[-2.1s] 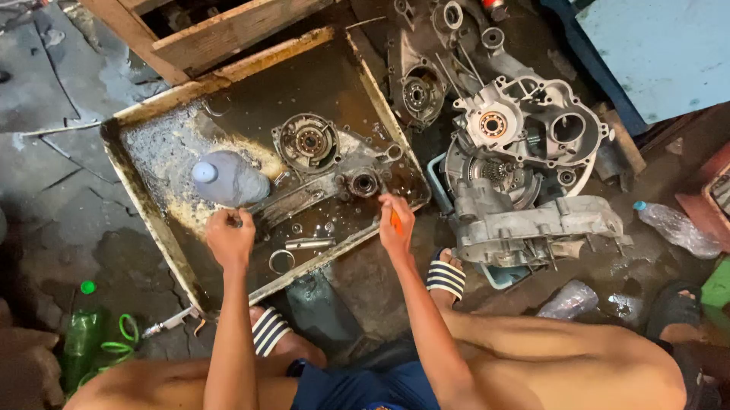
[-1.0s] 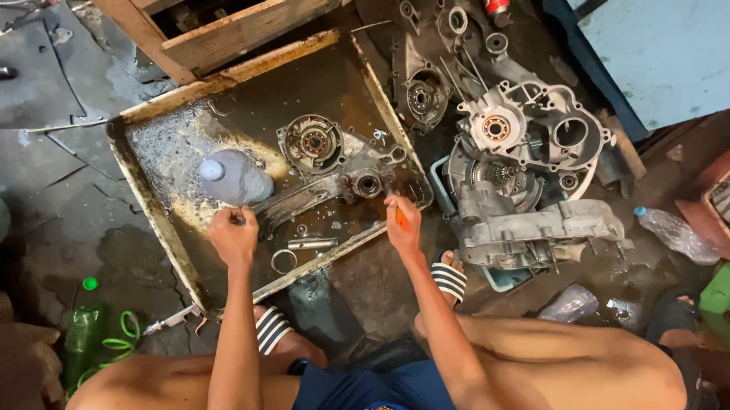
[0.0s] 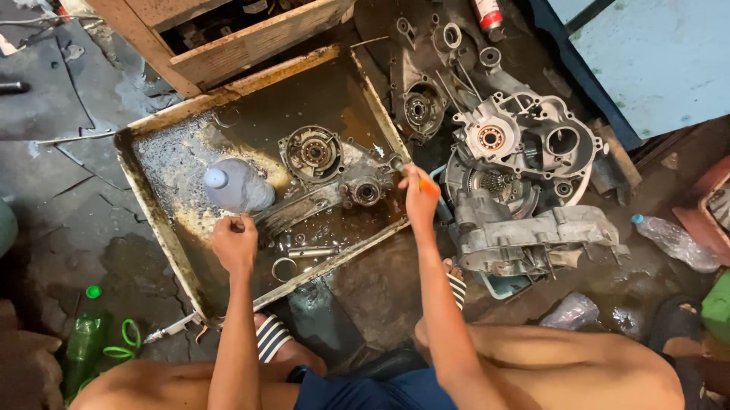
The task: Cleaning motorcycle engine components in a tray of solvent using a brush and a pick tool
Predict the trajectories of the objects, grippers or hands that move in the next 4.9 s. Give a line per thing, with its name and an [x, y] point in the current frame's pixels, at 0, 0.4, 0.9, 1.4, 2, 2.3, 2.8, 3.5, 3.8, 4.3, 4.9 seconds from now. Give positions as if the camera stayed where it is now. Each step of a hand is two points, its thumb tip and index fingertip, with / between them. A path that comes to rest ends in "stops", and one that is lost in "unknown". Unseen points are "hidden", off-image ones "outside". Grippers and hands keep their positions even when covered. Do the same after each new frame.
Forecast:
orange-handled brush: [417, 179] [407, 167] [403, 165] [406, 161] [406, 161] [400, 157] [368, 145] [363, 147] [371, 144] [371, 145] [356, 155]
right hand: [412, 172]/[403, 168] [401, 164]/[389, 165] [397, 159]/[391, 162] [403, 156]/[392, 162] [402, 159]/[390, 165] [393, 155]/[382, 162] [357, 144]/[355, 149] [357, 151]/[351, 156] [364, 143]/[358, 147] [361, 143]/[358, 149] [347, 159]/[345, 167]

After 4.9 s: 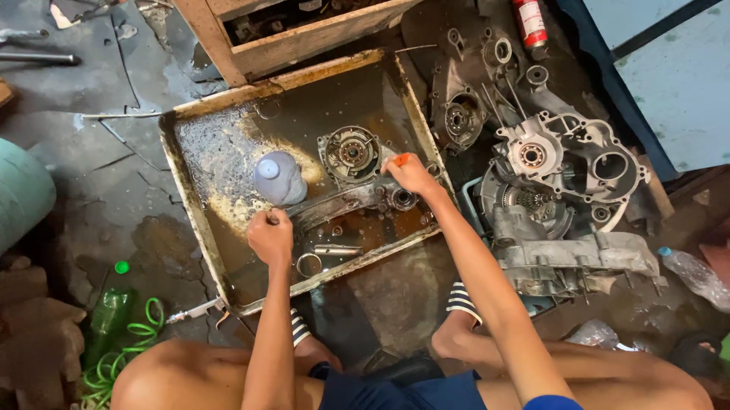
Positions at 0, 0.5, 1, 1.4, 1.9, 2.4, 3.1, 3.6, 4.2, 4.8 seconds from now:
orange-handled brush: [395, 162] [366, 172] [355, 167] [355, 167] [345, 172] [388, 155] [405, 148] [420, 147] [445, 179] [444, 226]
right hand: [385, 164]/[382, 172] [357, 181]/[358, 185] [343, 181]/[354, 180] [345, 182]/[354, 185] [334, 178]/[342, 186] [376, 156]/[380, 165] [395, 144]/[392, 152] [407, 143]/[407, 157] [439, 176]/[428, 178] [440, 211]/[431, 212]

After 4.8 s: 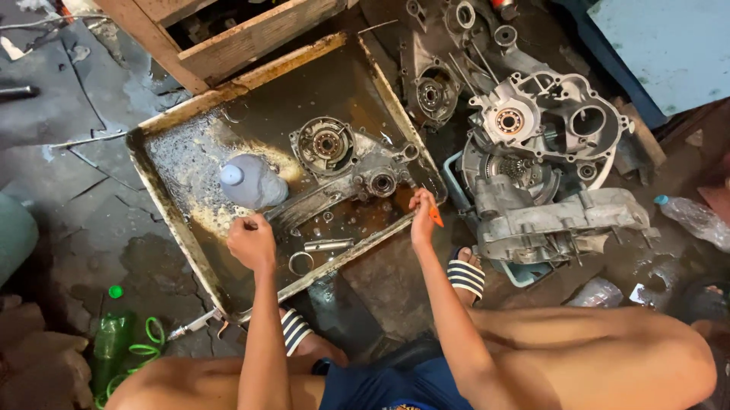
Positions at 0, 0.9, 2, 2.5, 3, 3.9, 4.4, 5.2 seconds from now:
orange-handled brush: [430, 207] [421, 222] [416, 210] [414, 218] [407, 203] [410, 209] [414, 219] [414, 200]
right hand: [425, 193]/[416, 194] [420, 210]/[418, 205] [413, 198]/[410, 196] [410, 206]/[408, 209] [401, 194]/[402, 197] [405, 200]/[404, 201] [411, 206]/[410, 208] [409, 190]/[408, 197]

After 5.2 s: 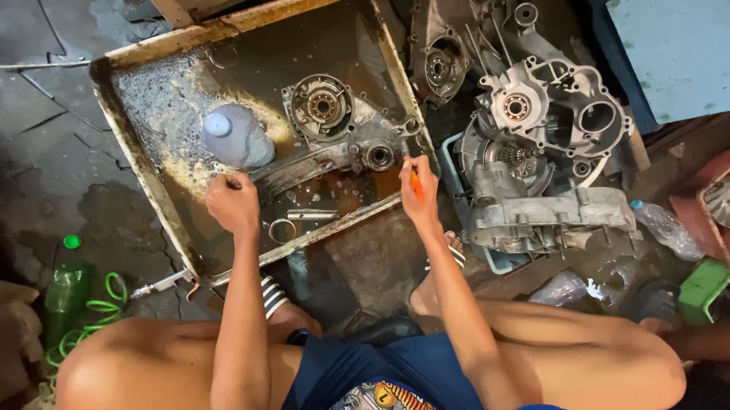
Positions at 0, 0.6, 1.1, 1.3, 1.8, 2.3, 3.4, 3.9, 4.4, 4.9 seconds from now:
orange-handled brush: [413, 177] [426, 126] [430, 128] [431, 150] [412, 169] [409, 168] [406, 166] [406, 171] [399, 177] [405, 178]
right hand: [409, 165]/[407, 172] [414, 122]/[411, 138] [416, 118]/[413, 136] [417, 134]/[412, 151] [400, 157]/[396, 168] [396, 155]/[394, 174] [399, 154]/[402, 171] [393, 164]/[395, 177] [385, 164]/[390, 178] [392, 160]/[395, 174]

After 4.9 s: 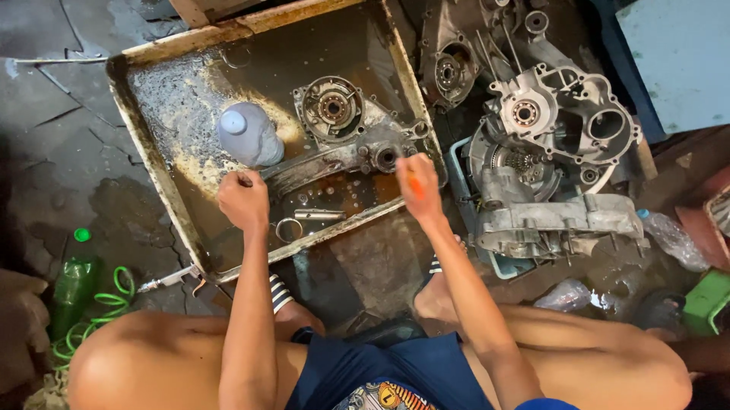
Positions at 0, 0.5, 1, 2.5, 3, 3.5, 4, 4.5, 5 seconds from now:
orange-handled brush: [412, 180] [385, 203] [368, 209] [385, 143] [382, 145] [390, 133] [395, 123] [410, 111] [410, 107]
right hand: [400, 162]/[402, 176] [378, 195]/[380, 192] [361, 203]/[356, 196] [366, 140]/[371, 155] [366, 138]/[381, 157] [372, 123]/[373, 140] [380, 118]/[381, 138] [397, 109]/[391, 126] [402, 99]/[392, 119]

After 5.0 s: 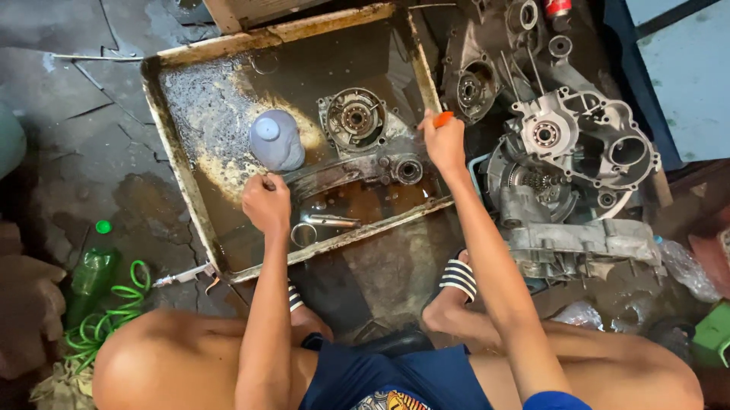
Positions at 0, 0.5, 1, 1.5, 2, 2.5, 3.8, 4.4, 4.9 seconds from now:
orange-handled brush: [435, 123] [433, 122] [426, 121] [408, 120] [411, 121] [422, 133] [381, 205] stops
right hand: [427, 114]/[416, 133] [423, 117]/[415, 135] [418, 111]/[410, 134] [394, 120]/[398, 137] [397, 121]/[401, 135] [408, 125]/[402, 135] [375, 196]/[376, 186] [375, 200]/[376, 192] [375, 200]/[376, 192]

